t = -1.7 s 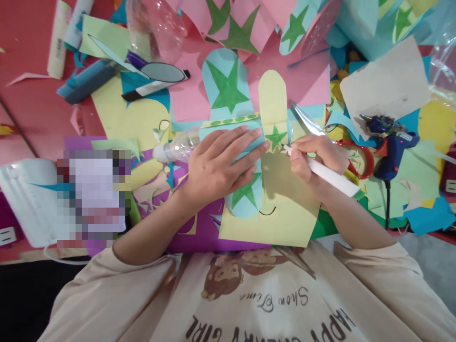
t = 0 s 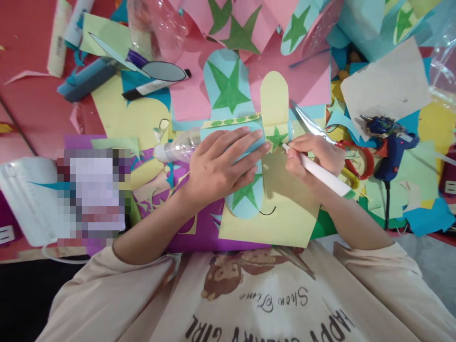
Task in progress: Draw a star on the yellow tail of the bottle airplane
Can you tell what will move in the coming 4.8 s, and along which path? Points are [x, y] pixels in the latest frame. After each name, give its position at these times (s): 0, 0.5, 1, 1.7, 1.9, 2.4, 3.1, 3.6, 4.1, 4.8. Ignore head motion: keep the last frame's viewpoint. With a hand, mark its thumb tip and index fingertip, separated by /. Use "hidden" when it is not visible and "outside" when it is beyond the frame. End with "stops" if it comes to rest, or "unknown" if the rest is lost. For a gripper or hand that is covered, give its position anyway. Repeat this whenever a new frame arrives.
bottle airplane with blue wings and yellow tail: [229, 141] [230, 140] [231, 141] [232, 139] [235, 136] [237, 119] [239, 154] stops
white marker with green tip: [319, 173] [318, 174] [339, 173] [305, 141] [309, 137] [317, 131] [365, 196] [306, 199] [285, 210] [174, 182]
left hand: [253, 166]/[270, 148] [254, 167]/[271, 150] [252, 164]/[272, 150] [242, 165]/[257, 149] [140, 115]/[150, 100] [171, 151]/[156, 134] [193, 210]/[207, 204] [257, 202]/[257, 196] [266, 211]/[262, 208] [160, 198]/[156, 197]
right hand: [291, 151]/[293, 161] [289, 152]/[291, 160] [303, 151]/[303, 158] [277, 159]/[284, 114] [280, 154]/[288, 109] [280, 143]/[297, 105] [368, 186]/[337, 168] [293, 194]/[290, 198] [272, 204]/[275, 209] [291, 177]/[314, 122]

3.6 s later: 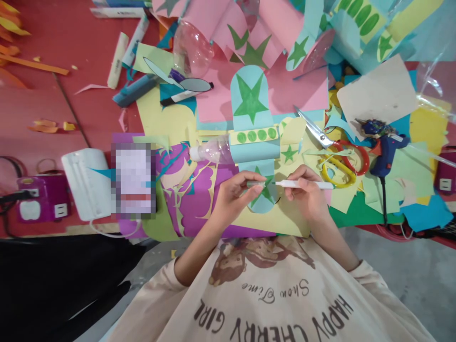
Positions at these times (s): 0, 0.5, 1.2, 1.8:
bottle airplane with blue wings and yellow tail: [251, 146] [251, 146] [251, 146] [255, 134]
white marker with green tip: [305, 184] [287, 194] [198, 169] [165, 167]
left hand: [265, 186]/[264, 183] [272, 194]/[268, 193] [188, 180]/[183, 181] [160, 180]/[156, 185]
right hand: [294, 180]/[292, 184] [276, 188]/[279, 195] [293, 167]/[311, 122] [291, 153]/[290, 125]

